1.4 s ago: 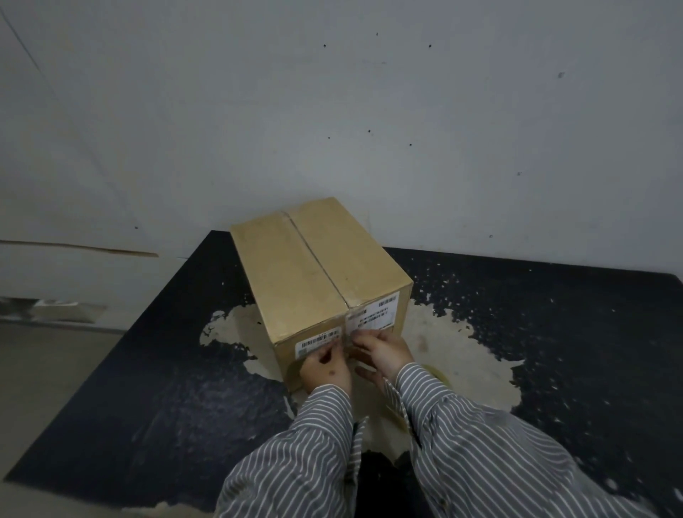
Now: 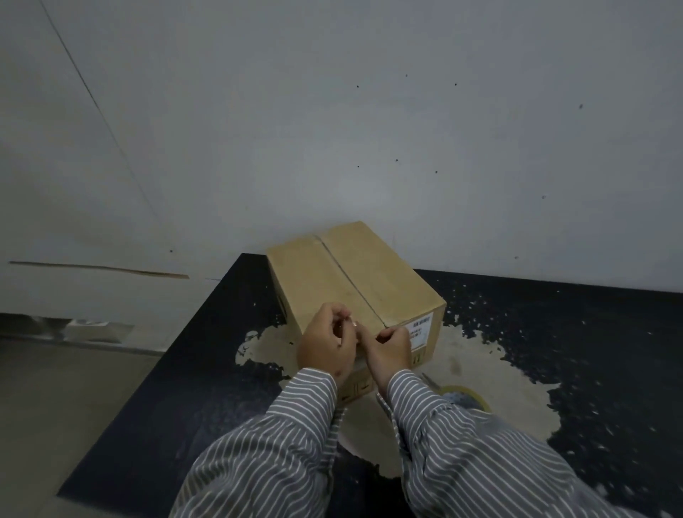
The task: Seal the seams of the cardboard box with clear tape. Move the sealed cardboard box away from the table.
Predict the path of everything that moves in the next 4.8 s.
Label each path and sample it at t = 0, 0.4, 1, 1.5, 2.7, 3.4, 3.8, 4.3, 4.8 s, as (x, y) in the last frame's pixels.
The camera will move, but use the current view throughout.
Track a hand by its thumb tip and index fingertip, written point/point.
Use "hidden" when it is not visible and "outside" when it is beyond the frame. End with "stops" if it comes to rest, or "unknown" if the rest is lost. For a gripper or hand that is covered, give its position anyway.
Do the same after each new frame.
brown cardboard box: (354, 301) (349, 298) (351, 293) (351, 293) (303, 352) (243, 391) (132, 414) outside outside
left hand: (346, 317)/(347, 312) (322, 296)/(326, 292) (326, 287)/(327, 270) (318, 279)/(291, 245) (200, 333)/(204, 362) (146, 393)/(141, 367) outside outside outside
right hand: (353, 323)/(376, 334) (346, 328)/(378, 334) (389, 316)/(420, 307) (400, 312)/(429, 297) (370, 330)/(389, 303) (313, 352)/(329, 316) (203, 358)/(223, 320) (14, 374)/(37, 342) outside

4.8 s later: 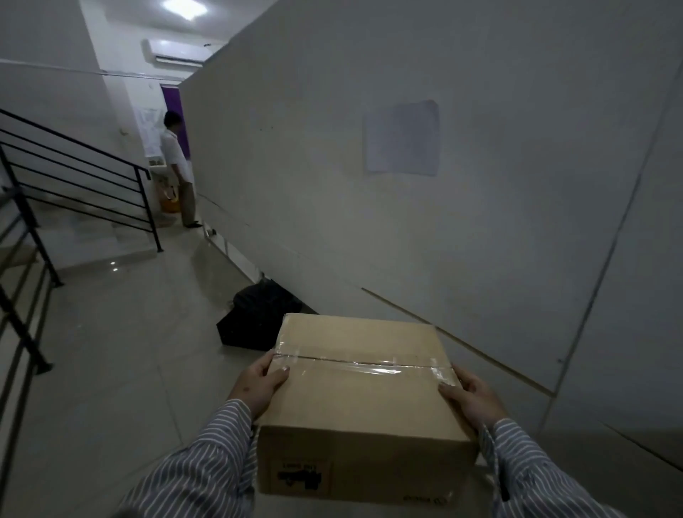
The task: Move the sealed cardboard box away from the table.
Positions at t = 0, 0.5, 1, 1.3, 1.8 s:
brown cardboard box: (365, 399) (336, 297) (330, 267) (343, 272) (356, 312)
left hand: (287, 361)/(282, 342) (286, 274)/(286, 266) (302, 241)/(307, 239) (322, 247)/(328, 243) (338, 297)/(342, 292)
right hand: (438, 385)/(444, 361) (386, 283)/(395, 272) (369, 263)/(386, 258) (376, 274)/(394, 275) (388, 311)/(394, 316)

